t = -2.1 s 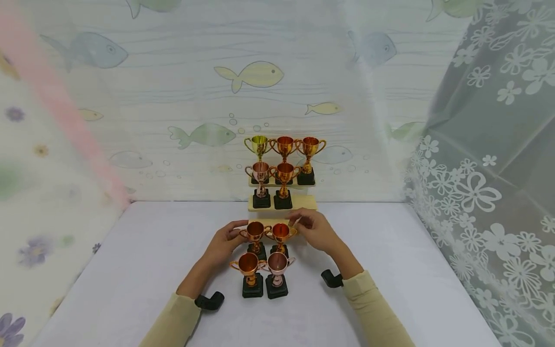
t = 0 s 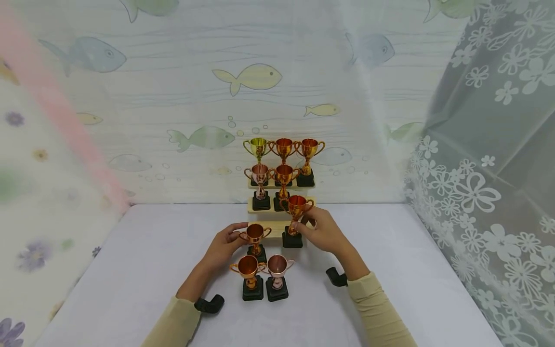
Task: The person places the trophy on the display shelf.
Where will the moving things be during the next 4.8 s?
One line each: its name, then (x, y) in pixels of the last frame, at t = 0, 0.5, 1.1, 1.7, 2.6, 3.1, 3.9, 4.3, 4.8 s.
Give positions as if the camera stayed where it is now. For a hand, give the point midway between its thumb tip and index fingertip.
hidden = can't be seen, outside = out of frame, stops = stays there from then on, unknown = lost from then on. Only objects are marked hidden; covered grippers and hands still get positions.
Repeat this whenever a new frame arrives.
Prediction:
gold trophy with red interior: (296, 216) (305, 200) (310, 191) stops

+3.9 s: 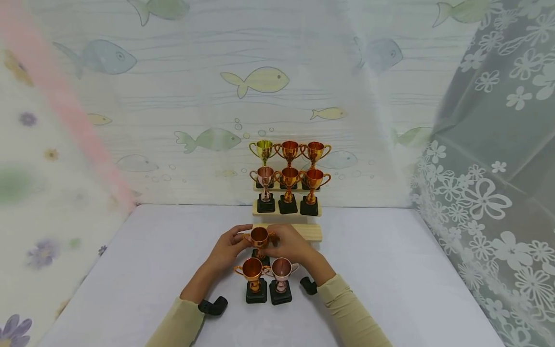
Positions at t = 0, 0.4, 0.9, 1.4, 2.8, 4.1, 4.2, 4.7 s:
copper trophy with black base: (260, 245) (260, 244) (263, 235) (266, 222) (265, 216) stops
right hand: (257, 247) (258, 246) (261, 237) (264, 223) (270, 219) (281, 279) (279, 281) (277, 282)

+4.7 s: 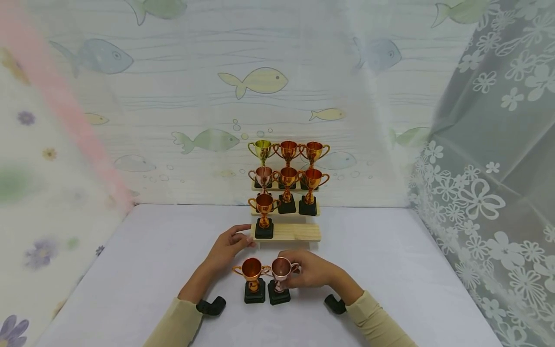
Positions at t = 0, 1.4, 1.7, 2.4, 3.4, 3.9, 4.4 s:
pale pink trophy with black base: (280, 280) (291, 236) (291, 225) (288, 218) stops
right hand: (275, 281) (290, 237) (290, 230) (285, 220) (290, 222) (276, 242) (256, 277)

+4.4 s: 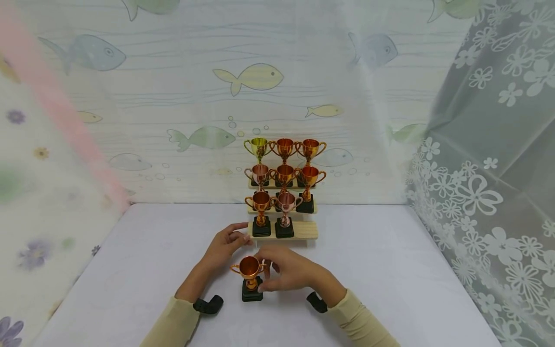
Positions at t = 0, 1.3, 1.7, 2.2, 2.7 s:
orange-gold trophy with black base: (251, 279) (267, 268) (286, 247) (303, 230) (310, 218)
right hand: (253, 277) (260, 266) (281, 246) (299, 231) (306, 220)

